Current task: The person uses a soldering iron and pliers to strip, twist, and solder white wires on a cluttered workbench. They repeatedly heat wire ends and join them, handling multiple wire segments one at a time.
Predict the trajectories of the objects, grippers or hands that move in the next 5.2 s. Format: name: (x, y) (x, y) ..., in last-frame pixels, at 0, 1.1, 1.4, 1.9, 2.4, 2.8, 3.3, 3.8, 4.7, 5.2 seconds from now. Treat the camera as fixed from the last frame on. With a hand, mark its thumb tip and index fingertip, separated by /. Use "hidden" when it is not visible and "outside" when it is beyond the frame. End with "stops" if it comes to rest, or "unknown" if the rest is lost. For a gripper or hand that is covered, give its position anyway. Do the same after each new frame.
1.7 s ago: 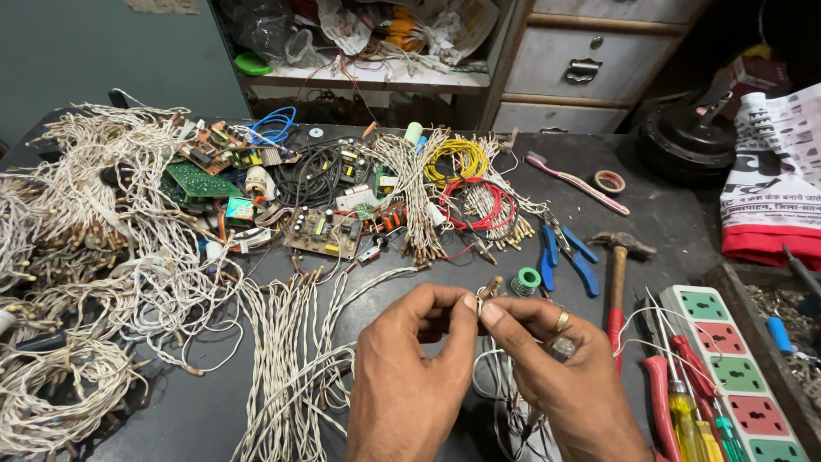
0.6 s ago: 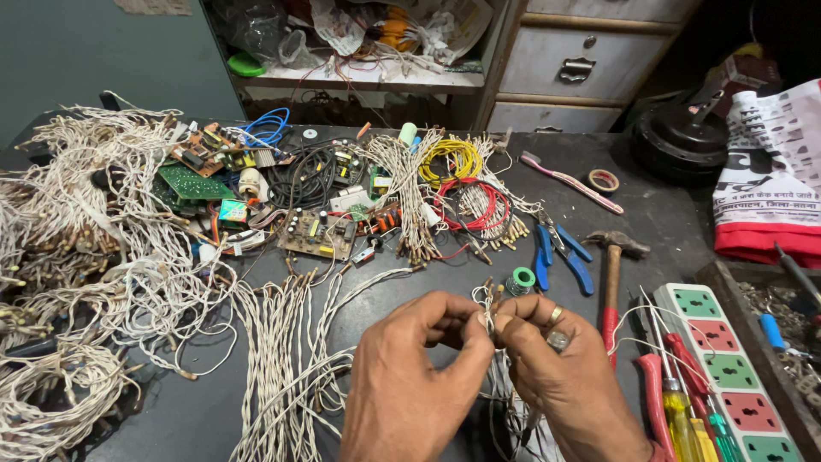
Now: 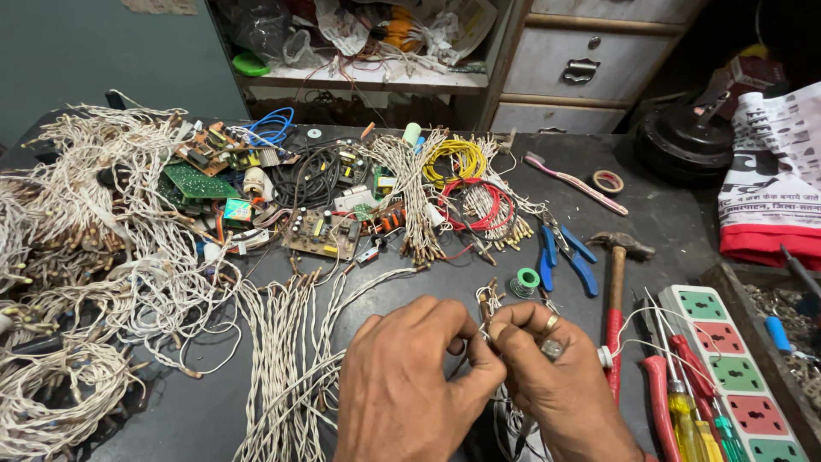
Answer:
bundle of twisted white wires: (507, 404) (501, 371) (498, 373) (499, 378) (509, 381) (508, 383) stops
left hand: (486, 347)/(463, 342) (469, 313)/(455, 311) (472, 298)/(459, 302) (477, 301)/(465, 305) (476, 316)/(461, 314) (481, 327)/(461, 321) (481, 327)/(457, 324) (485, 322)/(456, 327) (480, 318)/(456, 319) (472, 306)/(458, 311)
right hand: (502, 327)/(495, 330) (512, 310)/(494, 314) (501, 312)/(482, 314) (497, 318)/(481, 314) (500, 321)/(491, 312) (498, 327)/(492, 313) (492, 333)/(489, 313) (492, 332)/(488, 315) (491, 337)/(487, 321) (493, 329)/(485, 319)

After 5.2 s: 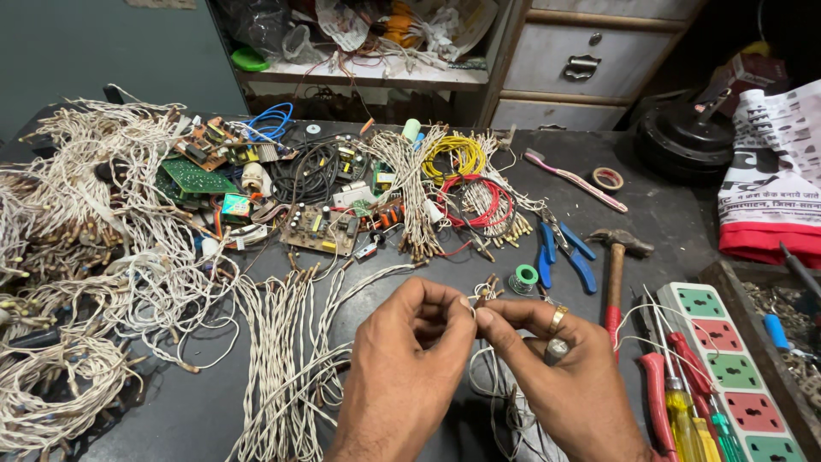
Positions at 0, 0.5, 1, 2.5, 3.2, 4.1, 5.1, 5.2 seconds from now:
bundle of twisted white wires: (500, 380) (499, 376) (501, 388) (519, 370) (522, 373) (513, 370) stops
clear tester screwdriver: (555, 349) (553, 348) (552, 353) (599, 333) (589, 337) (571, 343) (565, 345) (564, 345)
left hand: (470, 302)/(456, 307) (471, 293)/(461, 302) (472, 294)/(463, 299) (480, 307)/(472, 309) (483, 320)/(477, 313) (472, 304)/(456, 288) (472, 312)/(465, 310) (471, 315)/(464, 312)
right hand: (490, 325)/(483, 316) (491, 319)/(483, 309) (492, 319)/(486, 306) (531, 309)/(521, 291) (524, 318)/(510, 307) (513, 315)/(506, 315) stops

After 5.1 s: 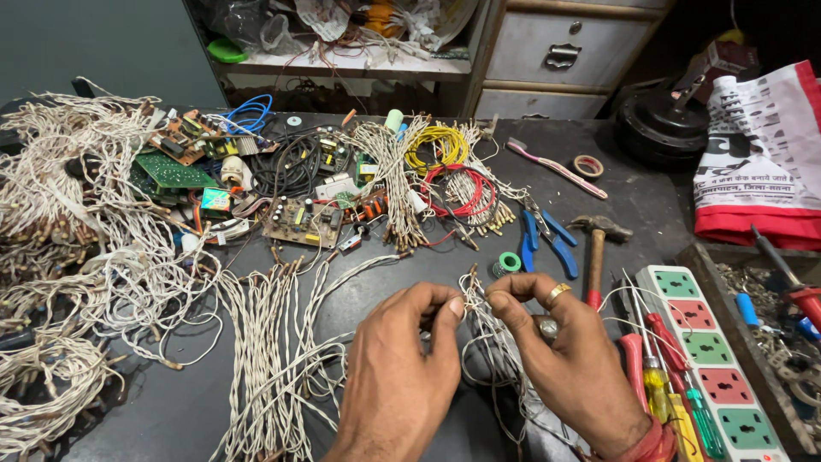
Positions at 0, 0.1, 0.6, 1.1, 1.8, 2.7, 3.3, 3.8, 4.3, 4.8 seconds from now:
clear tester screwdriver: (548, 329) (546, 329) (546, 331) (545, 332) (542, 333) (595, 259) (436, 261) (426, 260) stops
blue-handled long-nose pliers: (545, 240) (545, 240) (545, 240) (545, 240) (545, 240) (545, 240) (545, 240) (545, 240) (533, 238) (581, 303)
left hand: (457, 300)/(451, 298) (456, 303)/(450, 301) (455, 303)/(449, 300) (453, 309)/(453, 305) (450, 313)/(447, 313) (443, 307)/(439, 297) (449, 310)/(444, 301) (441, 312)/(437, 302) stops
right hand: (496, 302)/(494, 301) (496, 304)/(492, 302) (493, 307)/(487, 305) (491, 310)/(484, 303) (488, 313)/(484, 311) (622, 243)/(627, 238) (455, 261)/(467, 258) (524, 216)/(534, 212) (522, 235)/(556, 216) (613, 299)/(567, 300)

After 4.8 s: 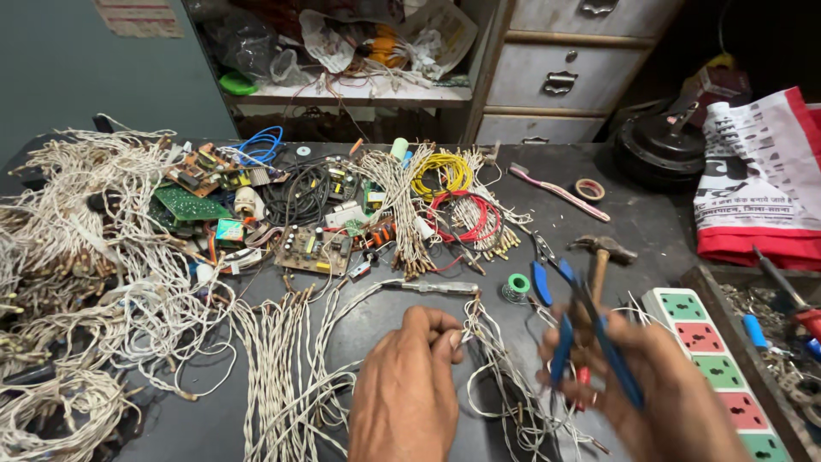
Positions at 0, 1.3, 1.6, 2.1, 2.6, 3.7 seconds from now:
bundle of twisted white wires: (505, 380) (487, 356) (486, 362) stops
blue-handled long-nose pliers: (589, 331) (506, 390) (507, 389) (506, 375) (506, 380) (502, 386)
left hand: (449, 336)/(446, 322) (465, 349)/(459, 342) (465, 347)/(459, 343) (464, 346)/(459, 336) (450, 335)/(444, 319) (456, 338)/(453, 320)
right hand: (620, 322)/(574, 324) (513, 403)/(499, 373) (514, 403)/(503, 371) (519, 394)/(526, 361) (507, 409)/(507, 362) (514, 427)/(507, 359)

